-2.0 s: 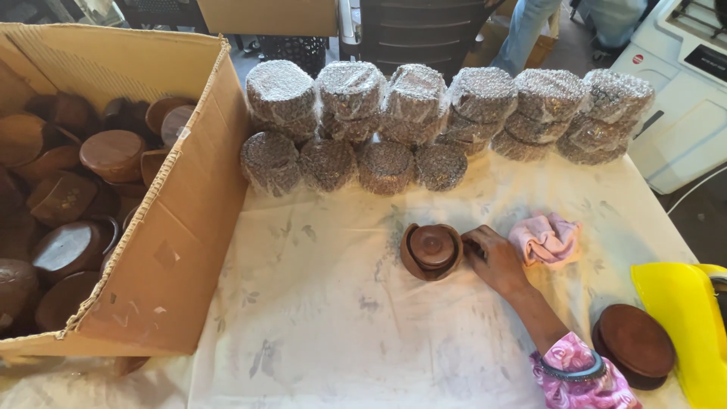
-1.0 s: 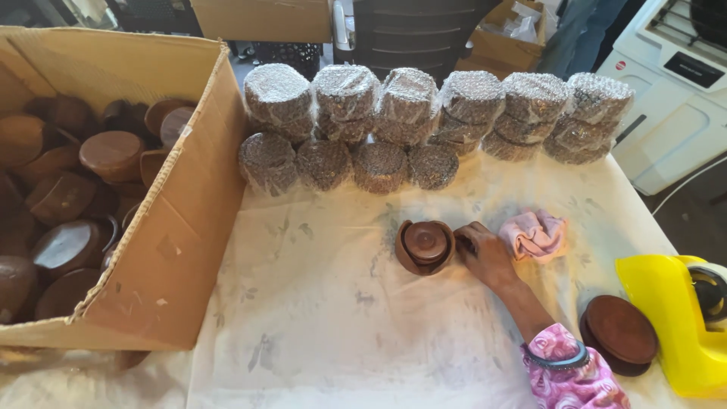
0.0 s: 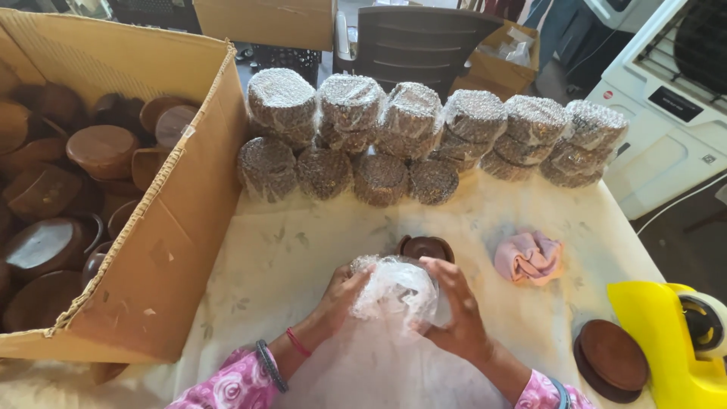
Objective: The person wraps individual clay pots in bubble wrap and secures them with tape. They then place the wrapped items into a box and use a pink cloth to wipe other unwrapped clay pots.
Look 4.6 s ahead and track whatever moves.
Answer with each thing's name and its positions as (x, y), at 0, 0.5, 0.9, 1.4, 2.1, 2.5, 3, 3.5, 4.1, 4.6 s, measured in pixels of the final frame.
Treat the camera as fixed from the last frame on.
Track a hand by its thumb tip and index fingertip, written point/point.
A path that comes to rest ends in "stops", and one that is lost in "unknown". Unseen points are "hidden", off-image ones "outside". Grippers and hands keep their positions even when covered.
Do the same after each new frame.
clear bubble wrap sheet: (396, 292) (413, 284) (423, 253) (430, 271) (414, 274) (410, 250) (407, 252) (402, 251) (365, 254) (324, 277)
left hand: (372, 267)/(381, 276) (404, 307)/(369, 239) (335, 244)/(342, 223) (318, 223)/(312, 200) (365, 259)/(361, 266) (359, 250)/(360, 255) (360, 251)/(361, 257) (334, 227)/(337, 228) (304, 203)/(308, 202) (288, 211)/(303, 205)
right hand: (408, 320)/(430, 263) (451, 280)/(445, 267) (500, 251)/(487, 238) (516, 254)/(493, 250) (463, 279)/(460, 258) (430, 321)/(411, 264) (445, 272)/(437, 271) (472, 267)/(468, 241) (422, 300)/(416, 291) (386, 347)/(381, 336)

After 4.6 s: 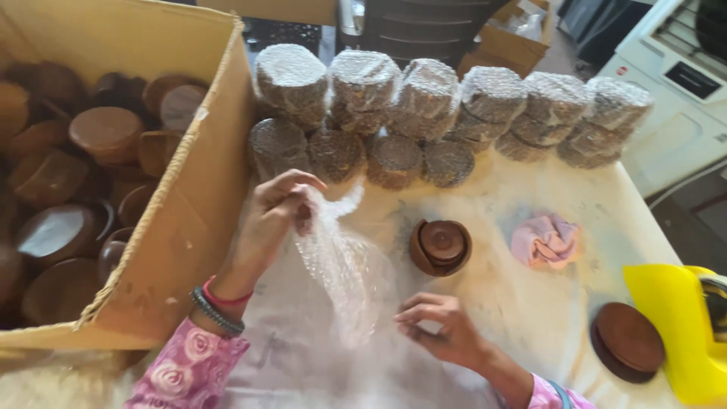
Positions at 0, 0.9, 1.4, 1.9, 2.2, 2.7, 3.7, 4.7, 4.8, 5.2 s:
clear bubble wrap sheet: (341, 264) (387, 282) (414, 304) (437, 328) (431, 258) (435, 242) (425, 242) (427, 238) (430, 240) (435, 244)
left hand: (303, 195)/(319, 189) (396, 290)/(421, 260) (373, 343)/(440, 332) (400, 355)/(439, 338) (361, 295)/(373, 245) (348, 261)/(343, 217) (348, 192)/(334, 180) (375, 215)/(357, 185) (385, 202)/(378, 183) (438, 211)/(445, 217)
right hand: (402, 332)/(398, 322) (427, 287)/(435, 244) (401, 325)/(413, 270) (431, 321)/(436, 300) (503, 239)/(502, 240) (505, 238)/(506, 239) (509, 234)/(518, 229) (461, 245)/(474, 213) (441, 263)/(466, 216) (425, 286)/(430, 262)

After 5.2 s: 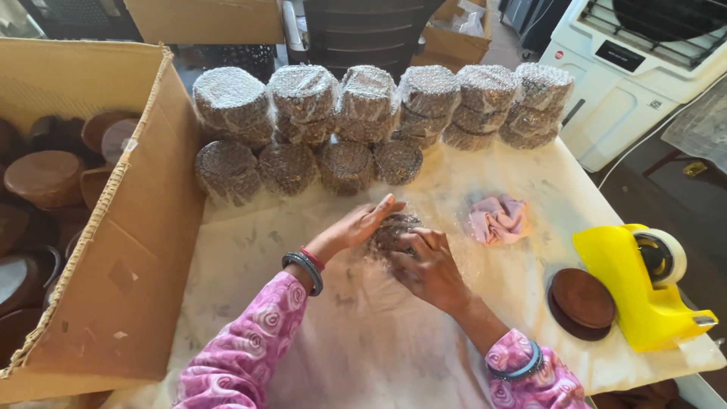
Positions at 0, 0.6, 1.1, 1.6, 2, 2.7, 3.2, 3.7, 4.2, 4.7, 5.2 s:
round brown clay pot with nested pieces: (396, 236) (403, 236) (407, 239) (404, 240) (404, 241) (401, 233) (396, 247) (399, 244) (403, 251) (405, 250) (399, 254)
clear bubble wrap sheet: (394, 236) (393, 240) (404, 243) (404, 245) (404, 245) (402, 232) (400, 250) (399, 241) (404, 244) (410, 238) (414, 247)
left hand: (391, 203)/(404, 209) (390, 217)/(395, 204) (407, 266)/(402, 205) (394, 275)/(384, 191) (393, 276)/(376, 199) (398, 253)/(374, 188) (370, 218)/(370, 218) (383, 238)/(369, 198) (366, 245)/(378, 235) (402, 260)/(400, 236) (399, 275)/(404, 240)
right hand: (390, 279)/(390, 254) (408, 282)/(407, 276) (403, 269)/(416, 209) (411, 278)/(420, 203) (410, 275)/(415, 209) (412, 264)/(426, 210) (432, 260)/(431, 238) (420, 243)/(426, 212) (450, 251)/(435, 249) (439, 251)/(440, 241) (412, 291)/(410, 282)

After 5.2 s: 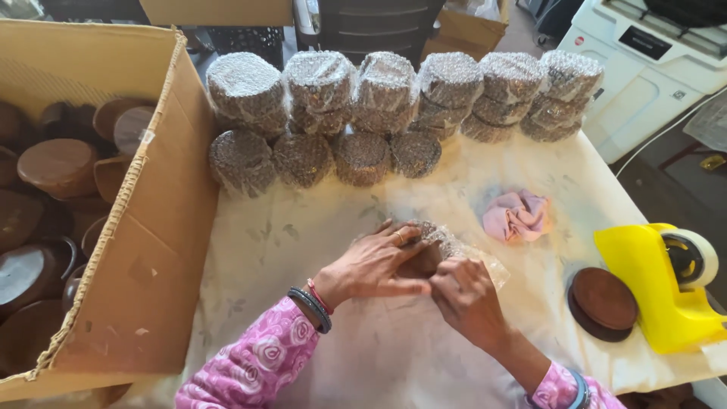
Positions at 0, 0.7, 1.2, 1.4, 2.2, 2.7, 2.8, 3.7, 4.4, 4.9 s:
left hand: (418, 274)/(423, 238) (411, 298)/(424, 241) (427, 267)/(427, 242) (419, 289)/(428, 237) (422, 269)/(424, 239) (427, 283)/(422, 242) (422, 271)/(423, 247) (420, 271)/(425, 233) (428, 270)/(433, 235) (426, 271)/(431, 245)
right hand: (430, 290)/(430, 281) (439, 281)/(441, 275) (438, 291)/(443, 278) (443, 282)/(447, 277) (446, 276)/(450, 260) (446, 247)/(451, 243) (451, 248)/(459, 246) (446, 268)/(445, 244) (435, 273)/(439, 244) (462, 250)/(464, 222)

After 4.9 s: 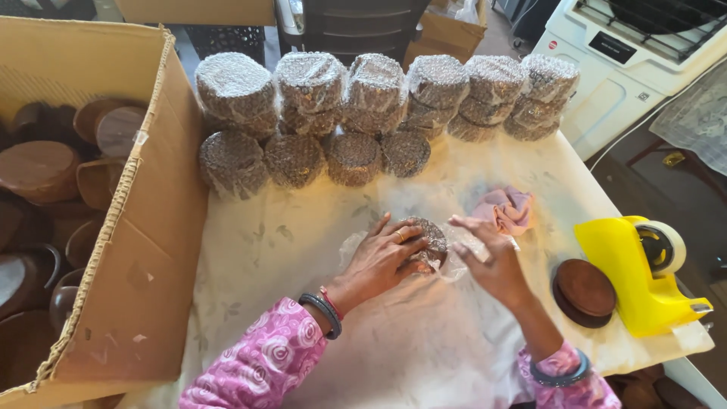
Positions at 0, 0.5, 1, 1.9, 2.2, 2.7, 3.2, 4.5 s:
clear bubble wrap sheet: (425, 245) (417, 245) (418, 252) (409, 246) (407, 246) (399, 245) (416, 242) (429, 251)
left hand: (422, 269)/(426, 244) (419, 268)/(428, 245) (419, 266)/(423, 244) (383, 286)/(395, 214) (375, 243)/(382, 234) (349, 287)/(355, 206) (411, 242)/(406, 233) (422, 255)/(420, 220)
right hand: (457, 247)/(457, 220) (429, 233)/(430, 209) (430, 232)/(425, 223) (415, 260)/(415, 227) (415, 259)/(414, 227) (417, 260)/(415, 224) (414, 259)/(422, 213) (437, 259)/(440, 254)

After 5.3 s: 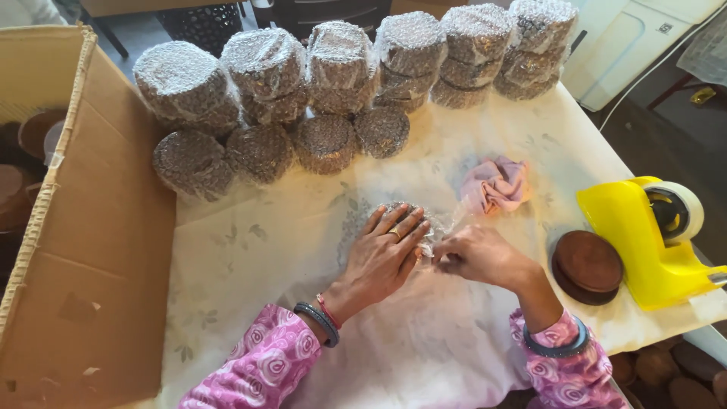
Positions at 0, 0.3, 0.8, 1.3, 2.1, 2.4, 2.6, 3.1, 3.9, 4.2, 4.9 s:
clear bubble wrap sheet: (420, 240) (420, 243) (420, 236) (416, 231) (423, 234) (423, 230) (416, 227) (427, 228) (430, 232) (430, 233) (440, 231)
left hand: (417, 249)/(424, 222) (429, 274)/(423, 226) (419, 245)/(424, 228) (417, 245)/(423, 225) (417, 246)/(422, 228) (419, 246)/(424, 221) (420, 246)/(422, 226) (417, 250)/(424, 232) stops
right hand: (442, 280)/(434, 264) (433, 238)/(439, 232) (437, 261)/(442, 240) (444, 228)/(438, 220) (450, 232)/(442, 210) (447, 225)/(439, 215) (438, 234)/(430, 204) (452, 227)/(455, 217) (458, 259)/(452, 233) (447, 232)/(457, 219) (473, 239)/(474, 221)

